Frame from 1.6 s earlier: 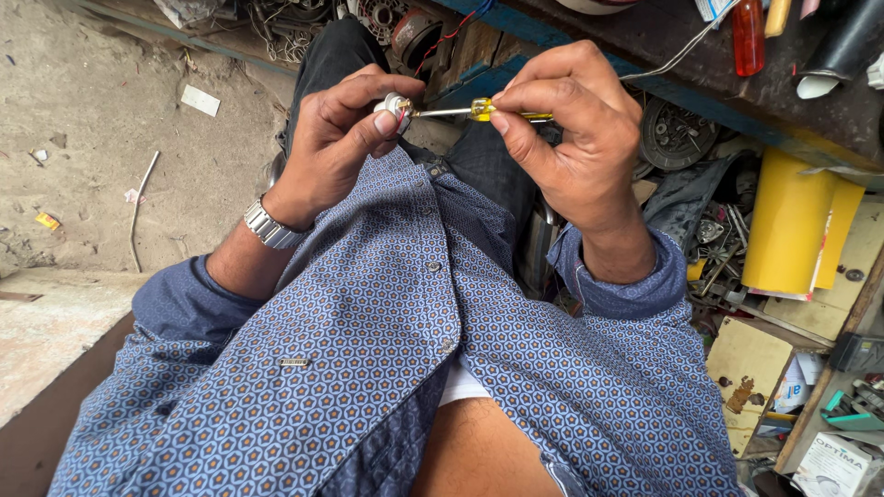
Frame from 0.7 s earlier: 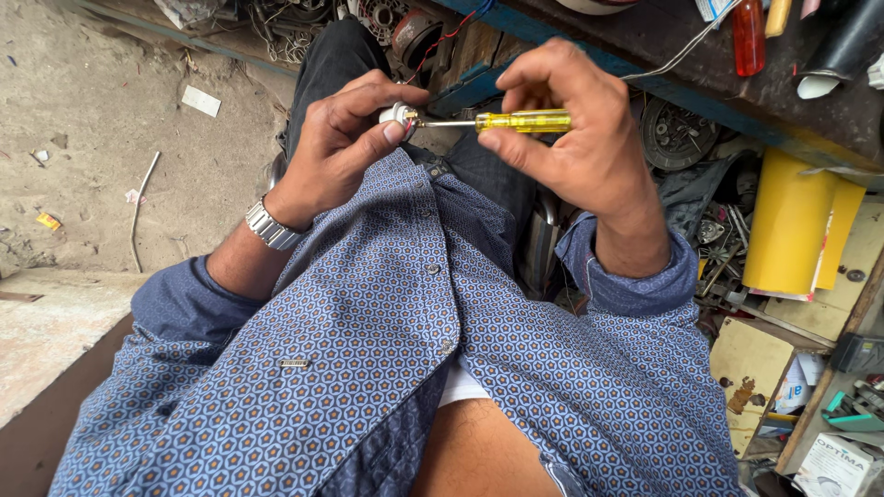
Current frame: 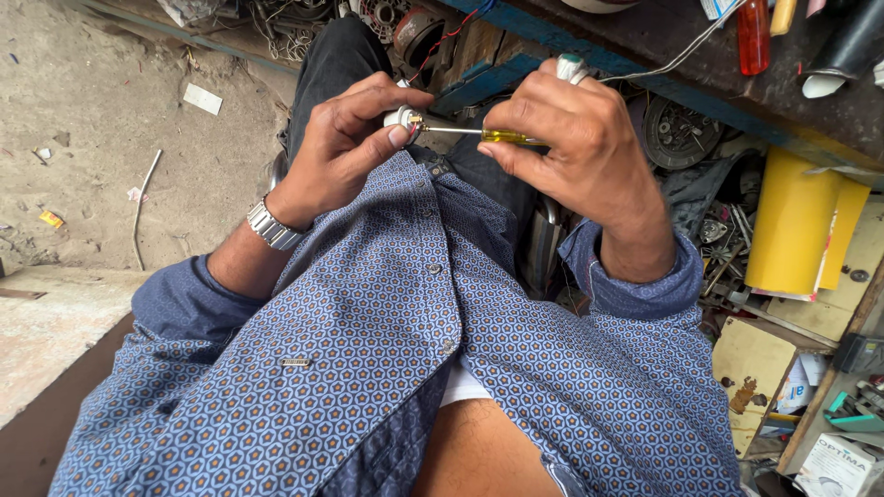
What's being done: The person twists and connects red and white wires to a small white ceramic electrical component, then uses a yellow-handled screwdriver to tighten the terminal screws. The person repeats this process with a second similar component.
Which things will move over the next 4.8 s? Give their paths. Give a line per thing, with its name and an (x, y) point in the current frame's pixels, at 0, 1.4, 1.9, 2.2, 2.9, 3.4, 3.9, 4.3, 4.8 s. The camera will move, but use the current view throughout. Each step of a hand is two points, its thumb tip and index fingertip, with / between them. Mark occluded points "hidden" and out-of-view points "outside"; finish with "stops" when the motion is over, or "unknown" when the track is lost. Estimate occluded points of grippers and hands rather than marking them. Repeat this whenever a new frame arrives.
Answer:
yellow-handled screwdriver: (495, 135) (497, 133) (496, 135) (464, 139) (471, 136) (490, 144) (467, 139) (466, 141) (463, 130)
white plug body with brass terminals: (403, 120) (404, 120) (410, 115) (409, 121) (411, 111) (413, 112) (419, 119) (421, 128) (406, 111)
right hand: (481, 152)/(493, 126) (479, 146)/(492, 123) (474, 151)/(489, 127) (475, 133)/(483, 129) (472, 153)/(484, 132) (472, 155)/(486, 132) (476, 140)/(481, 136) (476, 134)/(473, 146) (473, 133)/(475, 126)

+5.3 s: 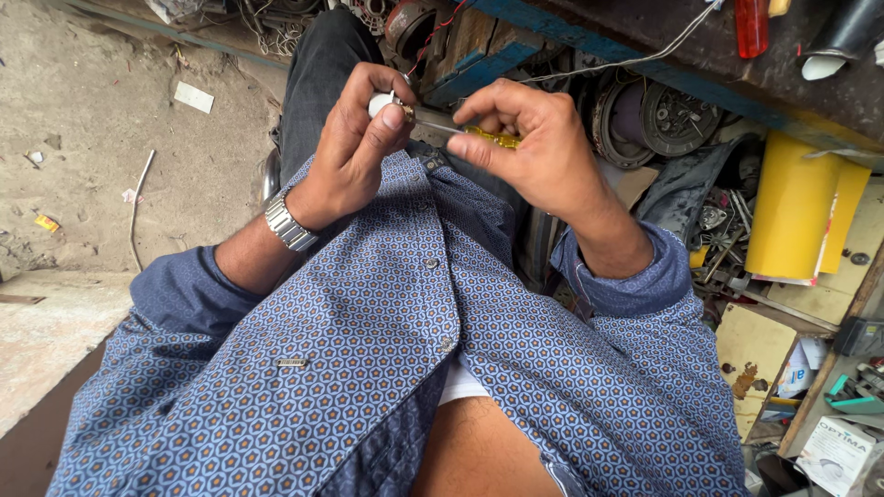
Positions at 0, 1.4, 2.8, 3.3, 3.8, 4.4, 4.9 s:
yellow-handled screwdriver: (477, 134) (476, 138) (445, 141) (478, 35) hidden hidden hidden
white plug body with brass terminals: (388, 108) (378, 101) (387, 118) (294, 37) (301, 29) (263, 43) (217, 64)
white plug cap: hidden hidden hidden (383, 71) (383, 71) (366, 99) (353, 122)
red twisted wire: (432, 33) (429, 34) (425, 33) (356, 109) (364, 96) (355, 99) (417, 105)
left hand: (397, 109)/(406, 101) (383, 102)/(399, 106) (408, 119)/(405, 111) (287, 35)/(308, 32) (286, 32)/outside (208, 41)/(268, 21) (182, 54)/(220, 54)
right hand: (456, 145)/(461, 124) (460, 147)/(455, 122) (464, 141)/(451, 156) (460, 42)/(459, 43) unknown

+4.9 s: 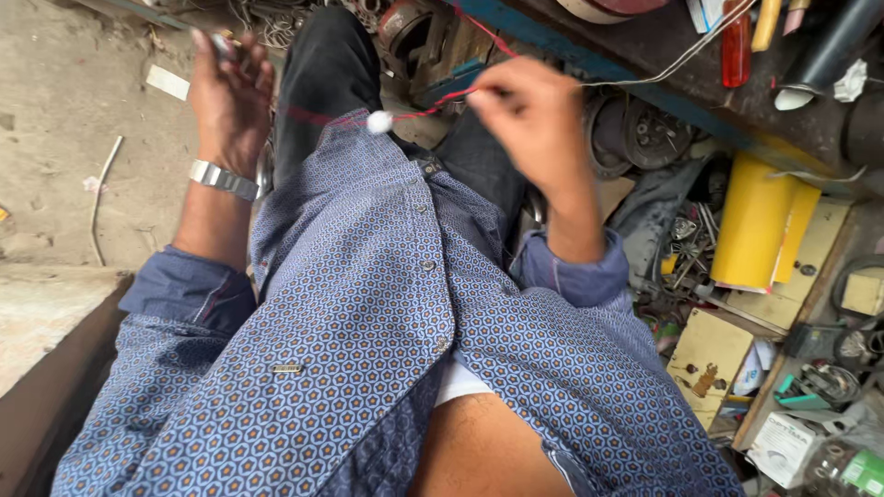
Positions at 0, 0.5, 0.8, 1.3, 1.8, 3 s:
white plug body with brass terminals: (225, 48) (353, 83) (368, 69) (384, 68) (394, 86) (414, 98)
white plug cap: (378, 123) (352, 112) (378, 107) (402, 106) (420, 91) (434, 107)
red twisted wire: (431, 109) (508, 197) (460, 41) (440, 30) (455, 26) (451, 25)
left hand: (190, 35)/(229, 39) (328, 68)/(356, 72) (337, 56)/(369, 51) (361, 64)/(381, 51) (401, 92)/(399, 73) (411, 105)/(410, 79)
right hand: (480, 94)/(485, 89) (612, 84)/(635, 66) (398, 127)/(408, 98) (401, 115)/(413, 83) (418, 109)/(428, 75) (415, 124)/(439, 77)

